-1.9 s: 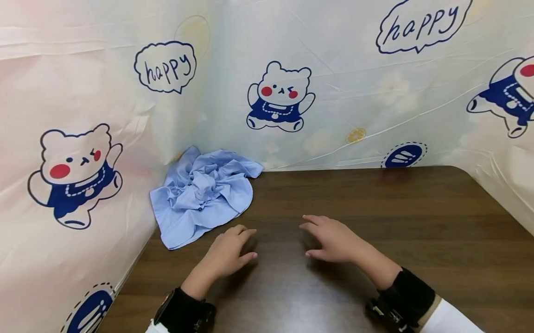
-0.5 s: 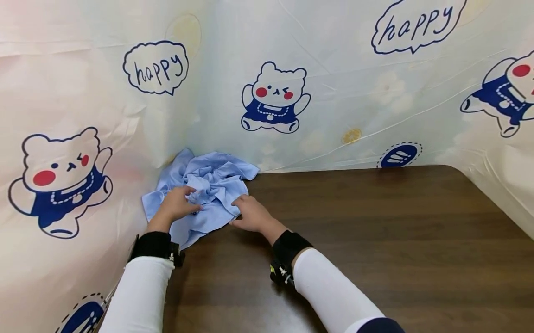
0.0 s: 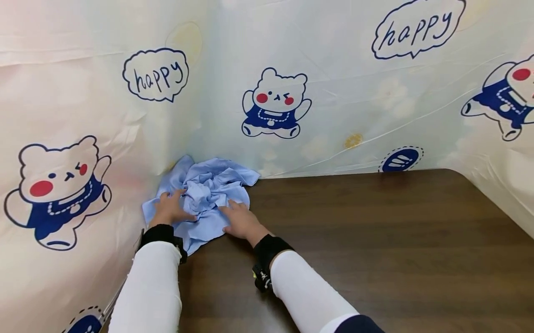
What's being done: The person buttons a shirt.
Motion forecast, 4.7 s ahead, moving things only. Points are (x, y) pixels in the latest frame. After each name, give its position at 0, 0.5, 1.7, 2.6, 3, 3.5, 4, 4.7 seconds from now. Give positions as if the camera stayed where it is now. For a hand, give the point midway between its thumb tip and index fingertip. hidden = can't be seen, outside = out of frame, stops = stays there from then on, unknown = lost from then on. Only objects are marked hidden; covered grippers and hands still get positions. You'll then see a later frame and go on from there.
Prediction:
light blue shirt: (202, 199) (204, 200) (215, 210) (238, 223) (257, 229) (283, 228) (307, 222) (319, 213)
left hand: (183, 203) (189, 209) (205, 224) (229, 239) (249, 246) (274, 247) (297, 240) (310, 229)
right hand: (213, 218) (209, 225) (226, 239) (250, 255) (268, 263) (292, 265) (313, 261) (320, 249)

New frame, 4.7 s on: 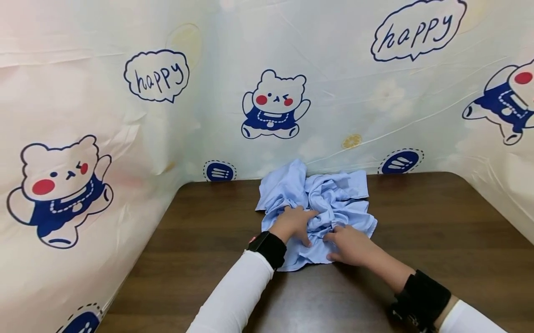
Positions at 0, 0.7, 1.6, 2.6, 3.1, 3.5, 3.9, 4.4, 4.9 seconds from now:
light blue shirt: (317, 214) (317, 213) (315, 217) (316, 225) (315, 228) stops
left hand: (308, 230) (308, 224) (258, 193) (236, 207) (222, 210) (222, 206) (221, 203) (250, 234) (264, 257)
right hand: (319, 250) (321, 248) (348, 190) unknown

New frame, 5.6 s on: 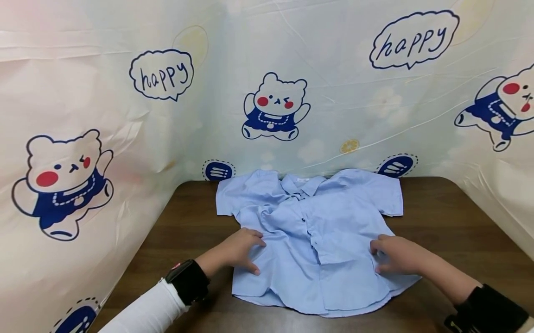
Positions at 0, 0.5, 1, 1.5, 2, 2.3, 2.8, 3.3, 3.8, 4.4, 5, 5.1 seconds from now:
light blue shirt: (314, 239) (312, 251) (311, 253) (311, 252) (311, 252) (311, 247) (312, 242) (314, 210) (311, 219) (310, 239) stops
left hand: (254, 261) (241, 274) (242, 260) (251, 236) (243, 242) (242, 231) (241, 220) (243, 184) (238, 237) (227, 291) (232, 261) (232, 242)
right hand: (366, 267) (368, 298) (364, 276) (352, 238) (355, 244) (362, 234) (364, 227) (373, 184) (385, 244) (392, 294) (381, 266) (381, 248)

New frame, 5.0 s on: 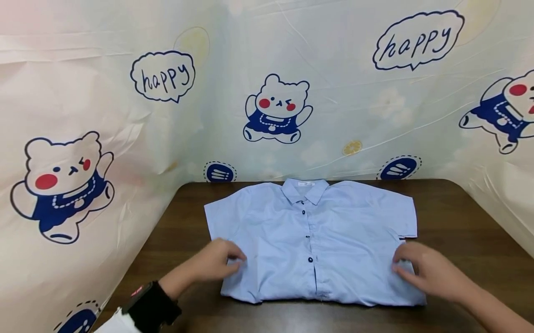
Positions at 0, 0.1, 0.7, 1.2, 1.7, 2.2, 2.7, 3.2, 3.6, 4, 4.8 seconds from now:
left hand: (234, 265) (233, 245) (236, 219) (233, 226) (230, 229) (230, 226) (266, 200) (292, 199) stops
right hand: (385, 270) (385, 252) (368, 215) (370, 220) (372, 222) (371, 223) (331, 200) (299, 197) (299, 199) (300, 198) (307, 193)

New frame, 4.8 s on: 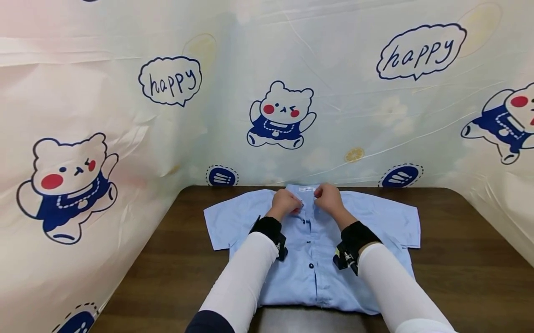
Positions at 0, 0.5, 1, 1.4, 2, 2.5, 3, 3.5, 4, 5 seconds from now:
left hand: (294, 207) (295, 204) (296, 201) (296, 202) (297, 200) (297, 203) (294, 206) (296, 203) (299, 200) (262, 219)
right hand: (309, 199) (305, 197) (303, 197) (301, 197) (300, 201) (301, 206) (300, 207) (305, 208) (303, 205) (341, 215)

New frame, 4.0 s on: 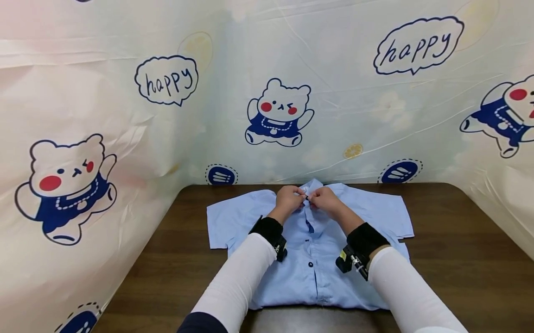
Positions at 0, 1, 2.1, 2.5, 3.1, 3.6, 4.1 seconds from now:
left hand: (298, 198) (262, 218) (281, 218) (292, 218) (294, 217) (297, 214) (298, 210)
right hand: (302, 202) (340, 212) (301, 213) stops

